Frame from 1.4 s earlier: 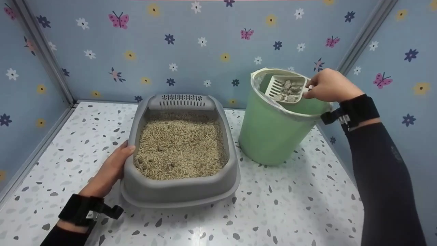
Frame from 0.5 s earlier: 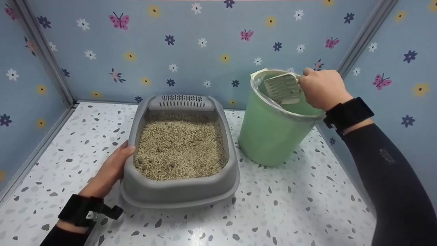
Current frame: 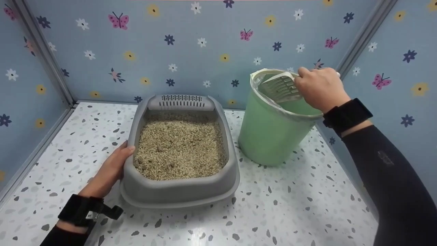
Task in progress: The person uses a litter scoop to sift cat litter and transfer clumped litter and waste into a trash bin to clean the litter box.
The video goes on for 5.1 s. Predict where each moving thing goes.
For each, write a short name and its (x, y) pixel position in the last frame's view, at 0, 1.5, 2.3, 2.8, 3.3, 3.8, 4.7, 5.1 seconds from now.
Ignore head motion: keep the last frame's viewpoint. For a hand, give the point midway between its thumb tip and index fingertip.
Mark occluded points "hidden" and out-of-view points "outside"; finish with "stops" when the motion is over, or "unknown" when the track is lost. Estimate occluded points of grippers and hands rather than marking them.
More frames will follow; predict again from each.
beige slotted litter scoop: (283, 87) (256, 70) (196, 128) (188, 139) (182, 147) (187, 151) stops
right hand: (298, 82) (269, 78) (217, 125) (206, 133) (204, 140) (199, 143) (224, 125) (227, 136)

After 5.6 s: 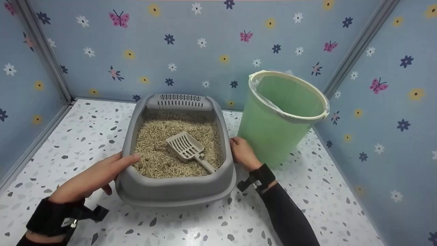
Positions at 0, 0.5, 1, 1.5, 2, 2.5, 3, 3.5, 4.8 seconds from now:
gray litter box: (177, 150) (176, 150) (172, 150) (173, 151) (166, 152) (164, 152) (159, 153) (162, 153) (162, 153)
left hand: (130, 151) (133, 156) (120, 146) (122, 158) (103, 144) (98, 153) (90, 154) (94, 159) (89, 152)
right hand: (223, 139) (222, 138) (221, 147) (221, 141) (217, 148) (220, 141) (221, 144) (224, 140) (232, 149)

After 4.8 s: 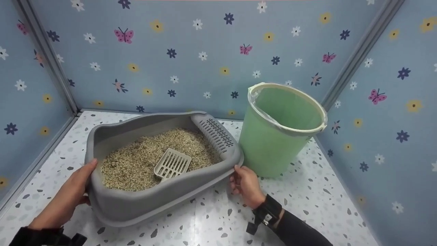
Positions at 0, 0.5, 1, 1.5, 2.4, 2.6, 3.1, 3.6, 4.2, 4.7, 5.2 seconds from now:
gray litter box: (159, 165) (160, 163) (164, 163) (166, 162) (166, 157) (166, 157) (165, 157) (166, 157) stops
left hand: (92, 159) (94, 164) (90, 175) (93, 180) (90, 176) (95, 180) (89, 175) (92, 167) (101, 161) (111, 162) (113, 154)
right hand: (231, 164) (233, 164) (237, 159) (236, 158) (234, 158) (231, 151) (230, 157) (227, 157) (228, 156) (231, 151) (233, 157)

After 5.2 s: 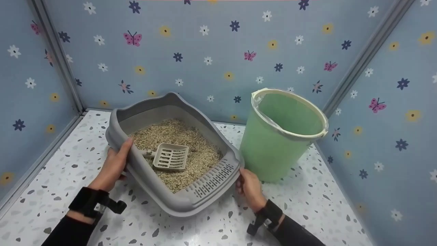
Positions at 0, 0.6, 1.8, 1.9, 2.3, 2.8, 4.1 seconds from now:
gray litter box: (171, 153) (175, 154) (179, 154) stops
left hand: (124, 140) (130, 142) (135, 146) (135, 144) stops
right hand: (234, 168) (234, 173) (230, 165) (229, 168) (226, 168) (226, 167) (226, 175)

